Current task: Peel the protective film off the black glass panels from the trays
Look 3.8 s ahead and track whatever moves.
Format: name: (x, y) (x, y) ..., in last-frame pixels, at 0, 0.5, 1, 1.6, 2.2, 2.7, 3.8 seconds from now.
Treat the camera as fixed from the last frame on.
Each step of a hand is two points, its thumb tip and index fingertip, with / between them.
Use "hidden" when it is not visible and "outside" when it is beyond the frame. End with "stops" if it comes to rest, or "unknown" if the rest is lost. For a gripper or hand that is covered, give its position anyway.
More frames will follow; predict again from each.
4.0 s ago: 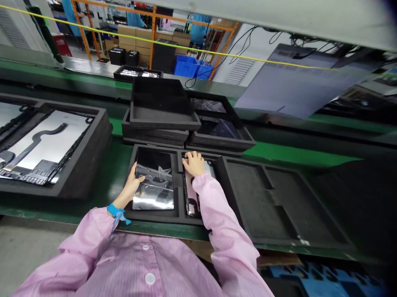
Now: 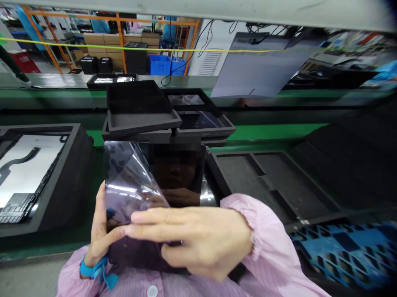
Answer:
black glass display panel: (154, 202) (151, 201) (151, 192) (152, 188) (162, 187) (142, 155) (137, 188)
black glass display panel: hidden hidden hidden hidden hidden (194, 186) (173, 178)
clear protective film: (133, 186) (147, 186) (134, 159) (136, 158) (153, 151) hidden hidden
left hand: (127, 215)/(104, 180) (125, 183)/(122, 160) (124, 181)/(121, 180) (125, 178)/(123, 179) (129, 177)/(126, 154) (137, 186)/(133, 146) (179, 187)/(174, 167)
right hand: (174, 257)/(169, 252) (162, 182)/(173, 186) (166, 149)/(176, 160) (168, 150)/(177, 161) (181, 157)/(182, 163) (175, 159)/(177, 159) (162, 128)/(167, 145)

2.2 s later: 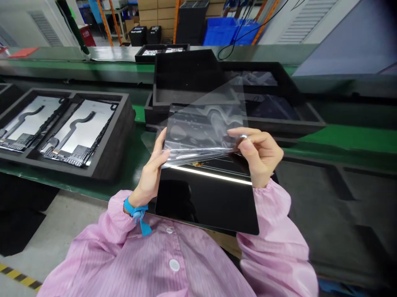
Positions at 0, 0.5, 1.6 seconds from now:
black glass display panel: (206, 169) (189, 130) (171, 165)
black glass display panel: hidden (231, 181) (217, 164)
left hand: (170, 151)/(168, 128) (176, 163)/(180, 119) (220, 176)/(219, 153)
right hand: (241, 140)/(237, 149) (216, 147)/(218, 147) (224, 100)/(220, 125)

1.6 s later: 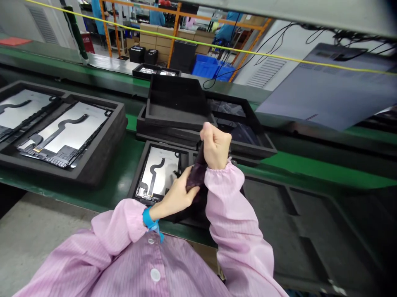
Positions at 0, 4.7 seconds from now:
black glass display panel: (198, 175) (211, 186)
left hand: (201, 186)/(201, 166) (136, 182)/(134, 177)
right hand: (207, 122)/(203, 142) (230, 163)/(228, 165)

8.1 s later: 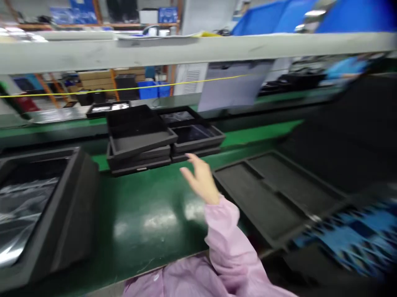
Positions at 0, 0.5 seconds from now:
right hand: (183, 171)/(187, 159) (290, 232)/(311, 233)

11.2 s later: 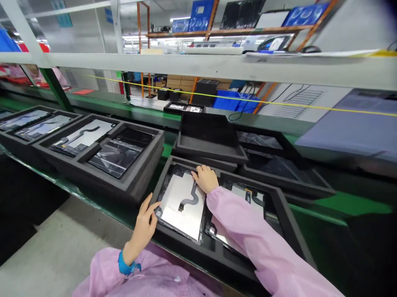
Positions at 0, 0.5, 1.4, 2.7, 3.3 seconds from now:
black glass display panel: (184, 202) (201, 180) (214, 244) (241, 273) (225, 296)
left hand: (152, 211)/(160, 203) (155, 207)/(159, 203) (198, 252)/(194, 215) (221, 274)/(197, 199) (201, 240)/(204, 201)
right hand: (192, 172)/(195, 173) (223, 149)/(226, 160) (256, 201)/(250, 206) outside (302, 294)/outside

